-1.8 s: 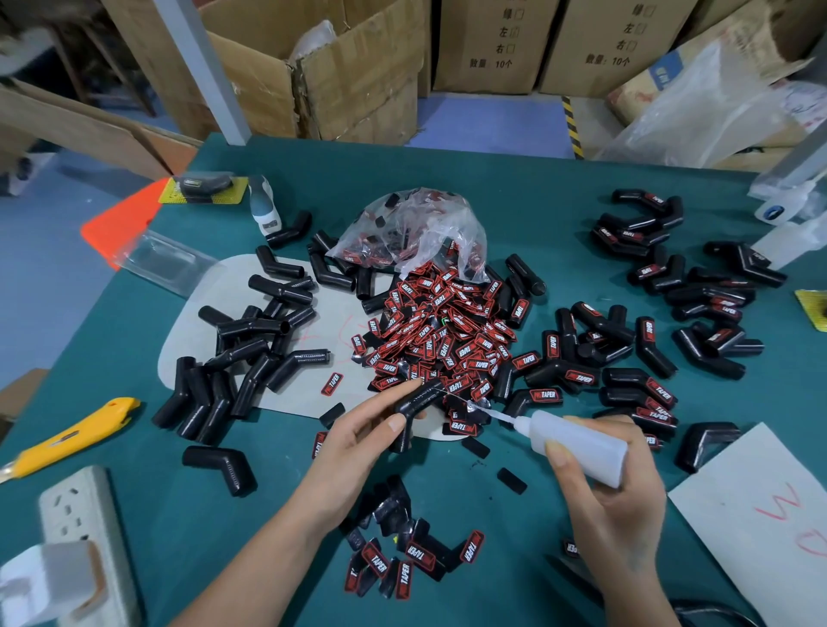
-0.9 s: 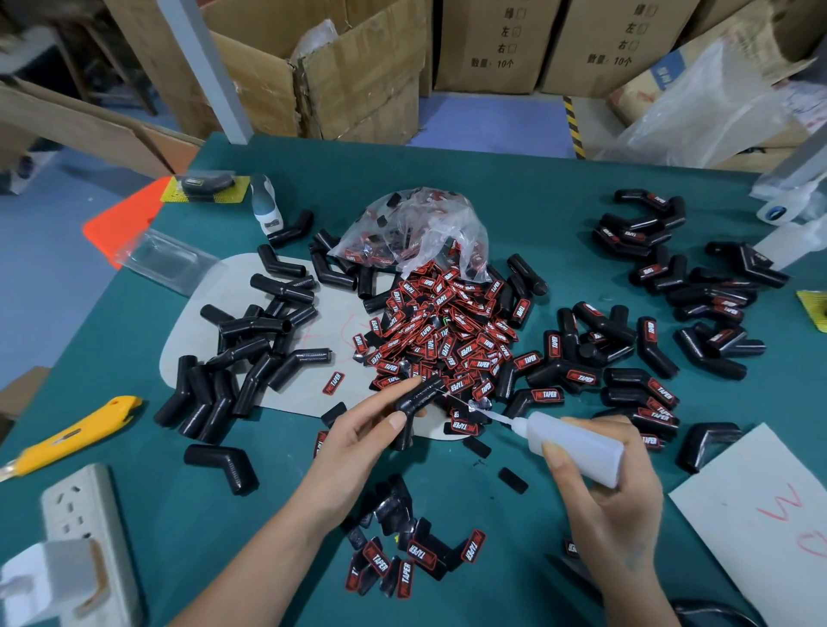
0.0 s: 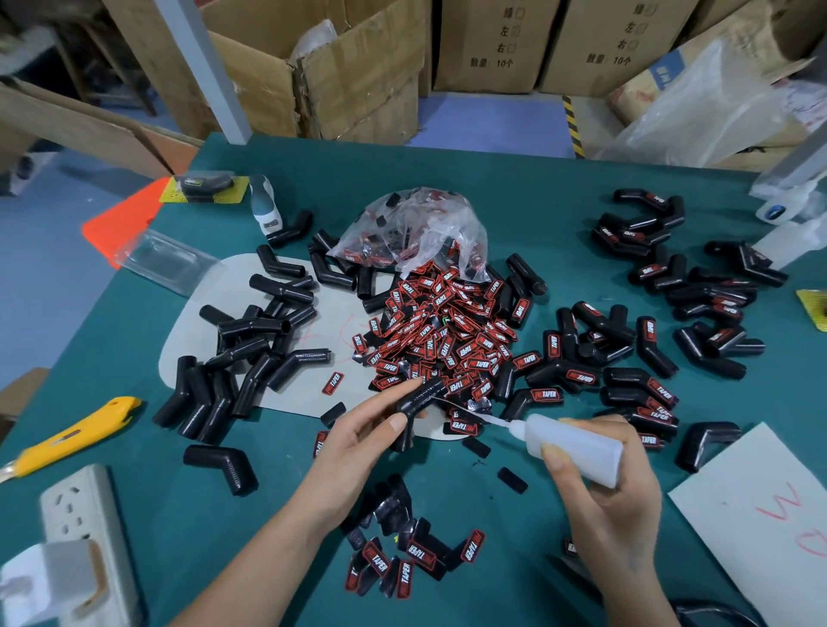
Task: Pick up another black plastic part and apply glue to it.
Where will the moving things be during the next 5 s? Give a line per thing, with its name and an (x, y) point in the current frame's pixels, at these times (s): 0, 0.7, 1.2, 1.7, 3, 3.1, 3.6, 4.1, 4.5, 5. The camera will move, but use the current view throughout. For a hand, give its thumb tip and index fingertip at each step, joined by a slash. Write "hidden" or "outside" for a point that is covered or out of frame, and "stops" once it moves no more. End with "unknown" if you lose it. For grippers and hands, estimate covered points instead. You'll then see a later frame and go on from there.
white glue bottle with needle nozzle: (571, 447) (561, 453) (560, 451) (564, 451) (576, 447) (568, 450) (574, 449) (567, 419) (556, 420) (559, 422)
black plastic elbow part: (416, 402) (417, 403) (417, 403) (418, 403) (416, 402) (415, 403) (416, 403) (411, 396) (408, 398) (396, 396)
left hand: (408, 415)/(417, 381) (410, 416)/(419, 383) (410, 416)/(419, 382) (410, 417)/(420, 383) (412, 414)/(417, 383) (412, 416)/(416, 383) (411, 420)/(419, 383) (401, 403)/(409, 378) (395, 405)/(408, 383) (394, 409)/(399, 377)
right hand: (548, 452)/(563, 429) (539, 454)/(555, 430) (540, 454)/(555, 430) (544, 454)/(560, 430) (555, 450)/(573, 428) (550, 452)/(564, 430) (556, 451)/(571, 425) (542, 420)/(564, 393) (544, 429)/(551, 408) (569, 413)/(605, 386)

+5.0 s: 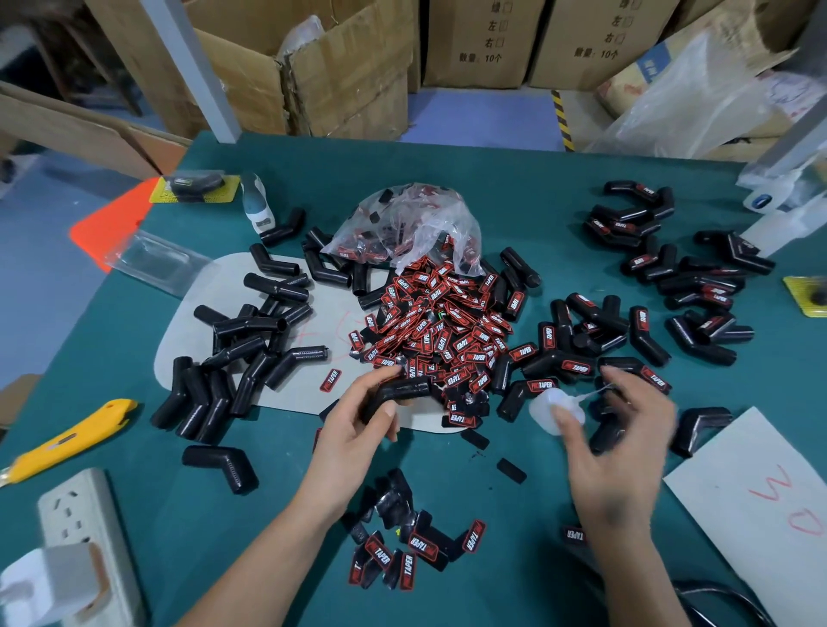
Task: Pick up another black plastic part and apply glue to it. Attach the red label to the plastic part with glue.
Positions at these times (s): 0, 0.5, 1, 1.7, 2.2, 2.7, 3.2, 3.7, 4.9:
black plastic elbow part: (394, 390) (393, 390) (390, 390) (398, 394) (399, 395) (397, 394) (398, 397) (403, 402) (405, 403)
red and black TAPER label: (459, 420) (459, 420) (459, 420) (459, 420) (459, 420) (452, 419) (436, 406) (423, 427) (421, 428)
left hand: (392, 403)/(397, 372) (391, 397)/(390, 377) (382, 390)/(378, 360) (391, 396)/(395, 365) (391, 400)/(397, 371) (393, 397)/(396, 368) (394, 400)/(397, 366) (400, 406)/(404, 366) (404, 409)/(403, 372)
right hand: (565, 402)/(600, 375) (505, 456)/(478, 391) (480, 414)/(465, 383) (463, 394)/(450, 379) (467, 400)/(463, 390) (466, 413)/(456, 404) (438, 410)/(440, 404) (417, 420)/(429, 426) (416, 419)/(428, 430)

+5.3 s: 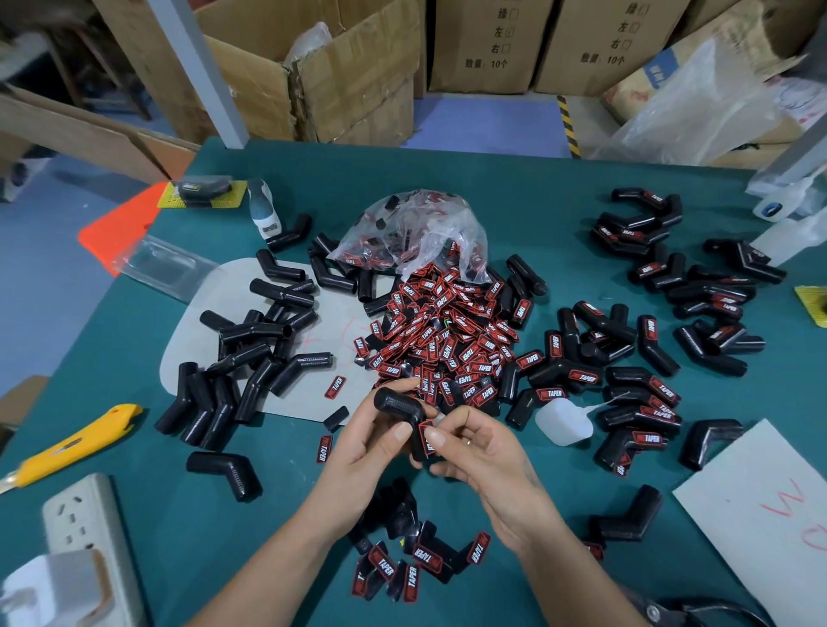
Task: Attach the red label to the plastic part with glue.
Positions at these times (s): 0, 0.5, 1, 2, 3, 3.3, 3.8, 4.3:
black plastic elbow part: (408, 411) (410, 412) (410, 412) (408, 412) (400, 408) (387, 402) (404, 414) (404, 416)
red and black TAPER label: (426, 438) (428, 437) (426, 438) (426, 438) (420, 431) (410, 416) (427, 421) (427, 421)
left hand: (407, 419)/(412, 380) (408, 418)/(412, 379) (407, 418)/(411, 381) (419, 424)/(417, 380) (408, 416)/(403, 376) (399, 405)/(385, 364) (418, 418)/(410, 385) (418, 421)/(416, 395)
right hand: (421, 429)/(433, 440) (423, 428)/(434, 441) (423, 430)/(432, 442) (423, 433)/(432, 443) (431, 420)/(434, 428) (435, 420)/(427, 435) (432, 428)/(432, 424) (432, 426)/(432, 426)

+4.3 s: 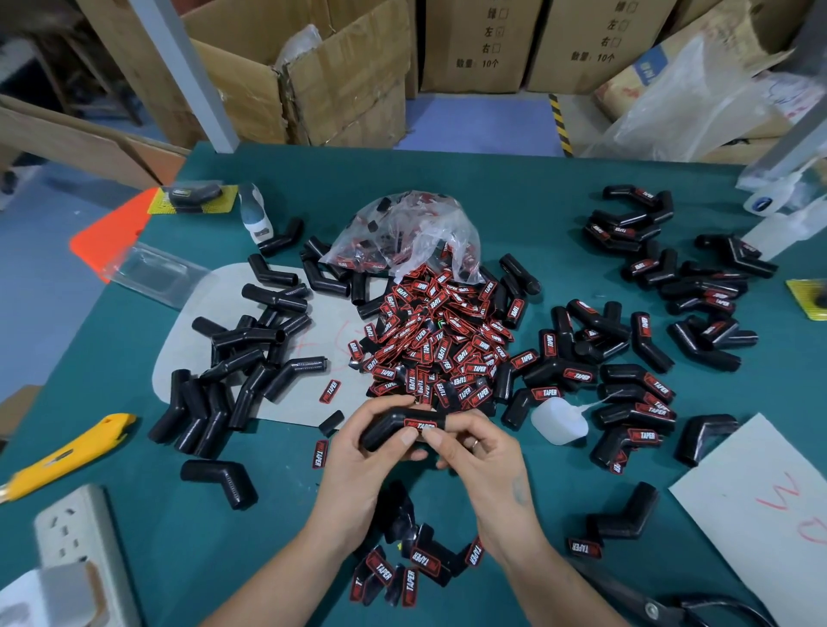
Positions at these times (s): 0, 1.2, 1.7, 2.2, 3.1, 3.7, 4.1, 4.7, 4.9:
left hand: (412, 424)/(410, 397) (409, 421)/(407, 401) (413, 427)/(411, 406) (415, 430)/(412, 407) (419, 436)/(415, 408) (418, 438)/(417, 408) (419, 438)/(417, 412) (414, 434)/(401, 415) (410, 437)/(416, 437)
right hand: (426, 429)/(427, 429) (424, 434)/(427, 436) (419, 435)/(420, 438) (424, 438)/(424, 445) (416, 437)/(415, 433) (421, 434)/(414, 432) (424, 434)/(413, 437) (424, 430)/(425, 454) (427, 430)/(415, 445)

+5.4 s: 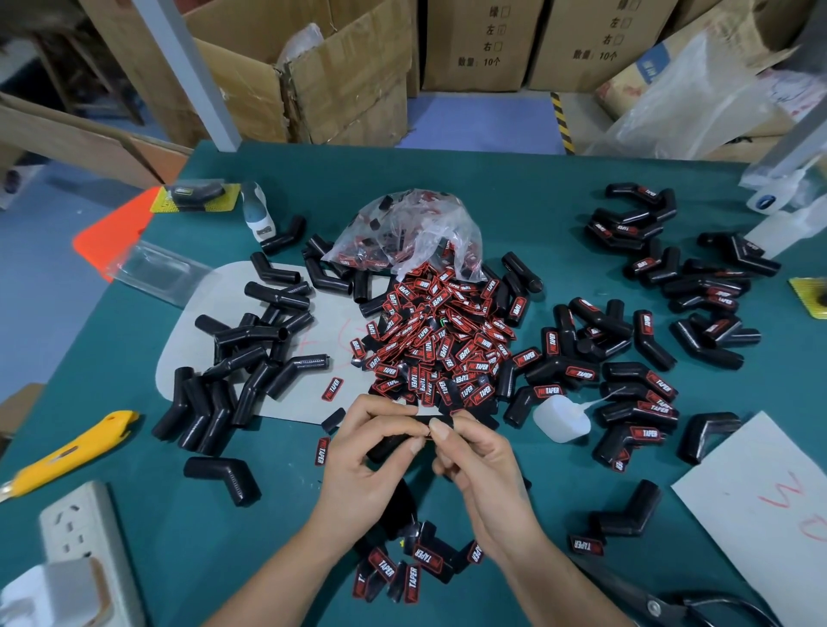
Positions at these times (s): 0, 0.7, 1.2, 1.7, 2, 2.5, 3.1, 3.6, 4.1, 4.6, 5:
right hand: (429, 426)/(430, 456) (437, 420)/(427, 446) (442, 417)/(425, 442) (433, 423)/(434, 408) (433, 425)/(433, 413) (438, 425)/(436, 413) (436, 424)/(433, 413) (433, 424)/(433, 396) stops

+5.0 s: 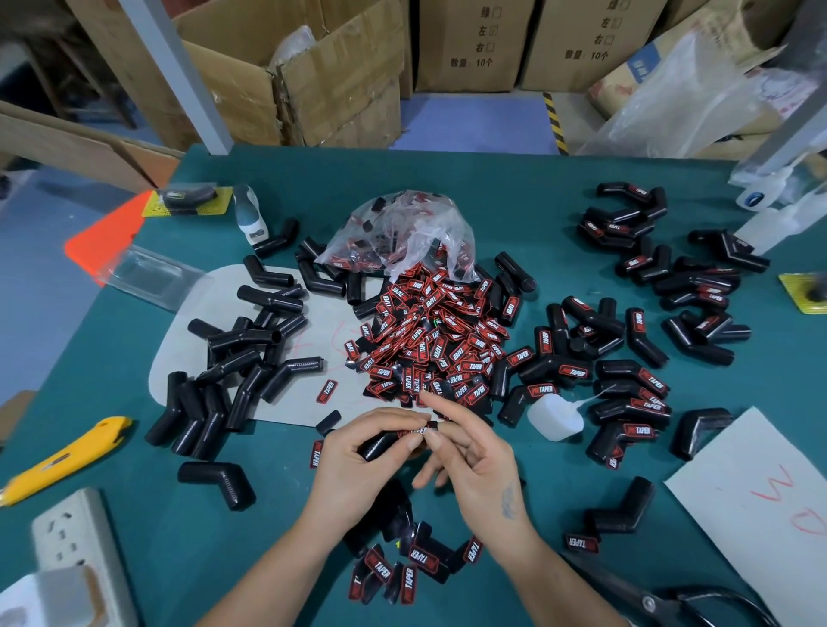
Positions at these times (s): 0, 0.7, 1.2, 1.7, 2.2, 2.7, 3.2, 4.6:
right hand: (428, 429)/(424, 393) (433, 428)/(427, 390) (432, 430)/(426, 393) (437, 425)/(428, 385) (433, 431)/(421, 391) (434, 431)/(425, 387) (431, 429)/(435, 380) (435, 427)/(428, 392)

